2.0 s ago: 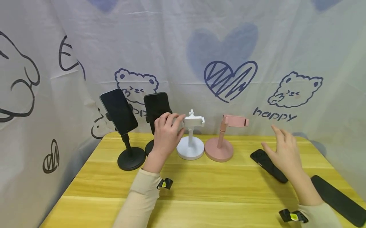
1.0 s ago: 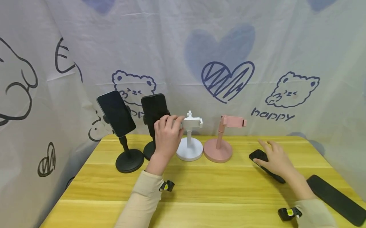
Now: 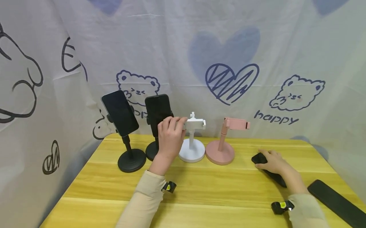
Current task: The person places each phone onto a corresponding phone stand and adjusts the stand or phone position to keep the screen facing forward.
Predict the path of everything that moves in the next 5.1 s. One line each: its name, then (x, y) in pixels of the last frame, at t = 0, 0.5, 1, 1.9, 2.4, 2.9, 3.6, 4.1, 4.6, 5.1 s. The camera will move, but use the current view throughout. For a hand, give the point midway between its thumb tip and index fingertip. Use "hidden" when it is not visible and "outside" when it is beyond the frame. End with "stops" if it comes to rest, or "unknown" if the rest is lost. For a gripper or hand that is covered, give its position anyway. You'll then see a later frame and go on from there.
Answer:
black smartphone: (269, 170) (269, 170) (269, 171) (269, 157) (270, 152) (274, 149) (277, 148) (277, 147) (274, 146) (267, 147)
right hand: (252, 155) (251, 156) (250, 158) (250, 145) (253, 139) (258, 134) (262, 133) (261, 131) (258, 130) (252, 132)

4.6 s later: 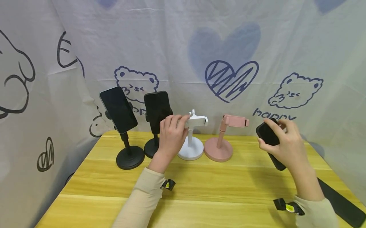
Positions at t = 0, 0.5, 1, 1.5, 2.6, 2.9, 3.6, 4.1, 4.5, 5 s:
black smartphone: (273, 144) (266, 145) (260, 147) (256, 148) (255, 148) (256, 148) (245, 150) (235, 154) (231, 155) (226, 155)
right hand: (257, 128) (251, 130) (245, 133) (241, 136) (241, 136) (243, 135) (232, 142) (222, 146) (218, 149) (213, 148)

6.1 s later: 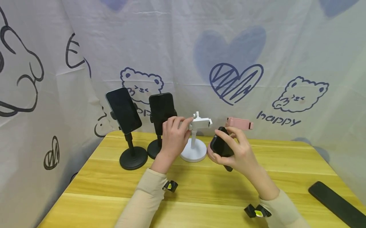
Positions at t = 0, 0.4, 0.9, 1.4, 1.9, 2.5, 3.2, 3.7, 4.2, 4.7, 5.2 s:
black smartphone: (223, 148) (219, 145) (216, 139) (214, 132) (207, 128) (203, 126) (202, 126) stops
right hand: (213, 141) (210, 138) (207, 130) (206, 122) (203, 114) (201, 112) (198, 112) stops

